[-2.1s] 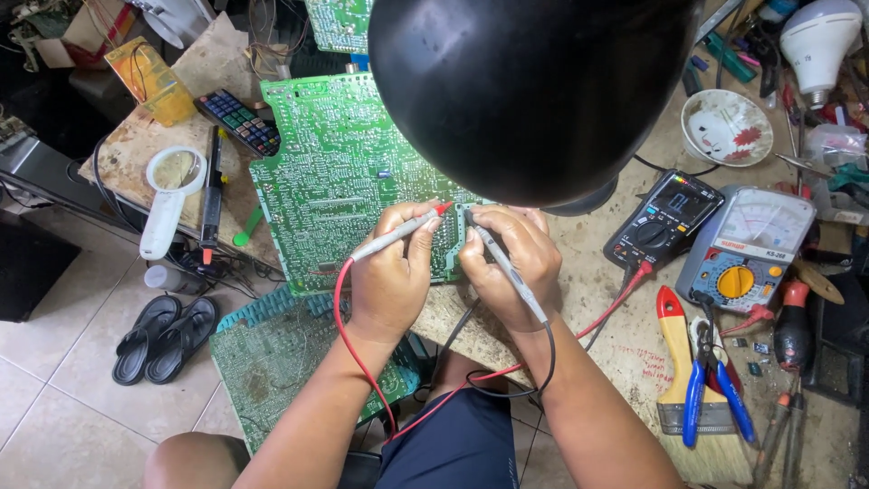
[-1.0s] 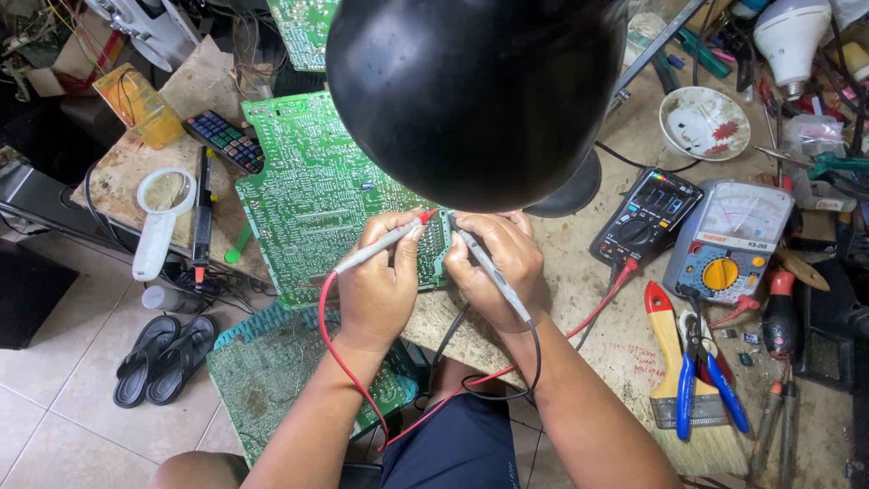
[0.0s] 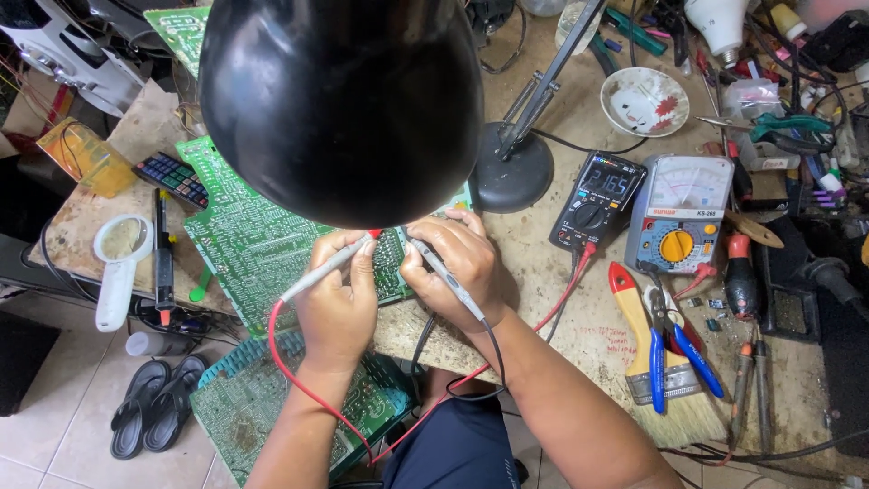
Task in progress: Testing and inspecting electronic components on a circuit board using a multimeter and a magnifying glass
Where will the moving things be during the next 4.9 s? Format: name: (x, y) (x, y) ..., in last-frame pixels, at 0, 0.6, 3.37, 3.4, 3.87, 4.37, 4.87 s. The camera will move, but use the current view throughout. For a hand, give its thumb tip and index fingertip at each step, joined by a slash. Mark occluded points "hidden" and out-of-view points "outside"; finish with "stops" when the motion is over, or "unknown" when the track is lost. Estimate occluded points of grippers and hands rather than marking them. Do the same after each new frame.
white magnifying glass: (119, 264) (119, 264) (144, 401) (144, 402) (319, 414) (320, 405) (315, 403)
broken green circuit board: (274, 412) (274, 412) (274, 412) (274, 412) (272, 398) stops
red-tipped multimeter probe: (330, 266) (328, 267) (344, 398) (345, 396) (353, 375) (351, 370) (363, 378)
black-tipped multimeter probe: (445, 277) (444, 277) (365, 430) (365, 429) (361, 396) (358, 391) (367, 393)
right hand: (407, 244)/(408, 237) (408, 246)/(408, 239) (335, 409)/(333, 387) (337, 408)/(335, 387) (347, 382)/(346, 363) (343, 378)/(350, 355) (355, 383)/(365, 369)

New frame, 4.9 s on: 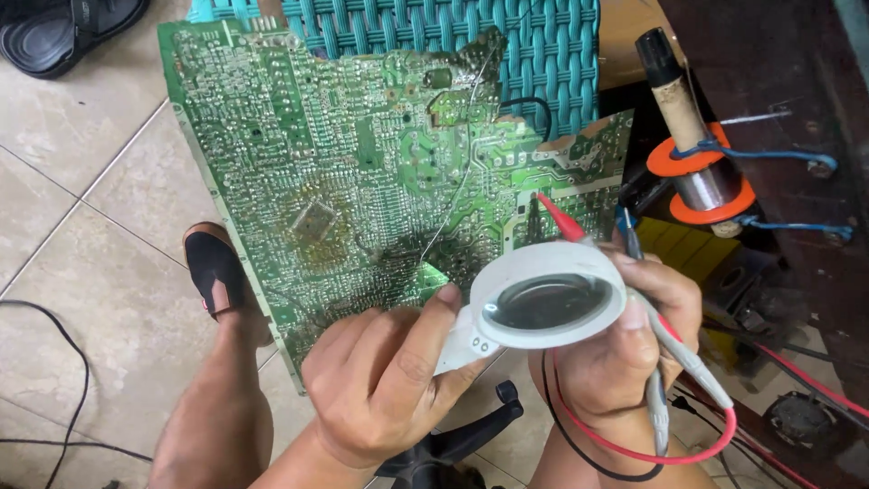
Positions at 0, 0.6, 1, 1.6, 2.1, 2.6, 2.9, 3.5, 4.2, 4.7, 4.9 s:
white magnifying glass: (527, 304) (521, 328) (543, 358) (552, 369) (545, 360) (544, 361) (546, 358) (550, 352) (565, 368) (565, 371) (563, 375)
broken green circuit board: (387, 190) (395, 223) (392, 229) (393, 247) (399, 250) (398, 250) (396, 251) (394, 246) (409, 233) stops
red-tipped multimeter probe: (638, 302) (666, 362) (719, 391) (703, 400) (706, 409) (713, 397) (713, 397) (709, 398) (710, 396) (713, 404) (712, 408)
black-tipped multimeter probe: (648, 346) (686, 382) (685, 383) (693, 394) (707, 389) (712, 385) (705, 382) (702, 379) (705, 380) (707, 387) (705, 391)
left hand: (486, 343)/(450, 294) (486, 361)/(444, 322) (501, 406)/(466, 341) (504, 419)/(464, 357) (508, 412)/(462, 349) (508, 410)/(459, 350) (509, 404)/(461, 347) (506, 400)/(463, 342) (506, 428)/(467, 360) stops
right hand: (631, 310)/(625, 270) (674, 383)/(661, 340) (602, 358)/(663, 378) (703, 398)/(667, 368) (731, 424)/(689, 388) (732, 414)/(692, 377) (727, 415)/(690, 376) (727, 419)/(680, 354) (726, 415)/(693, 378) (723, 420)/(678, 379) (719, 426)/(662, 375)

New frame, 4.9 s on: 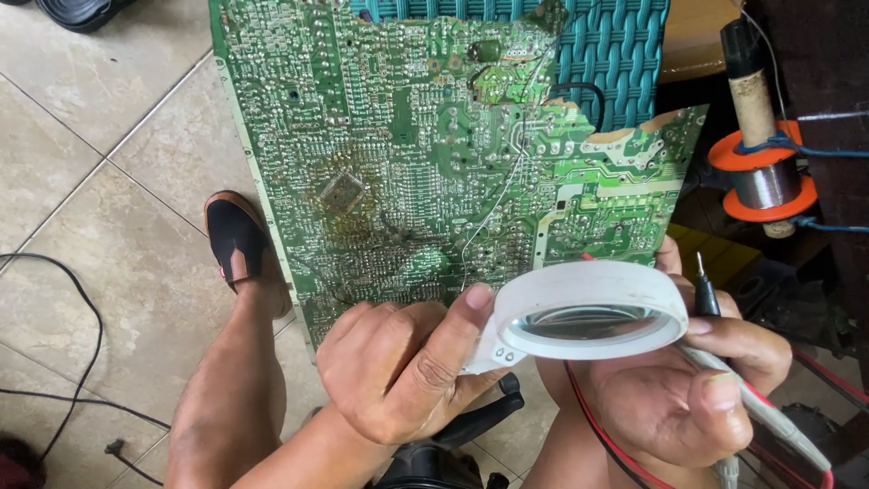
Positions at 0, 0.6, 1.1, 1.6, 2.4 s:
white magnifying glass: (573, 318) (566, 311) (568, 306) (577, 301) (595, 336)
broken green circuit board: (434, 160) (424, 177) (427, 170) (429, 165) (430, 177)
red-tipped multimeter probe: (717, 369) (671, 363) (681, 362) (691, 353) (714, 361)
black-tipped multimeter probe: (714, 353) (699, 402) (705, 395) (709, 382) (725, 414)
left hand: (510, 359)/(478, 292) (501, 358)/(473, 289) (508, 351)/(475, 285) (507, 351)/(481, 282) (513, 382)/(488, 308)
right hand: (720, 387)/(672, 333) (667, 372)/(646, 352) (679, 367)/(666, 345) (689, 359)/(677, 334) (705, 376)/(700, 334)

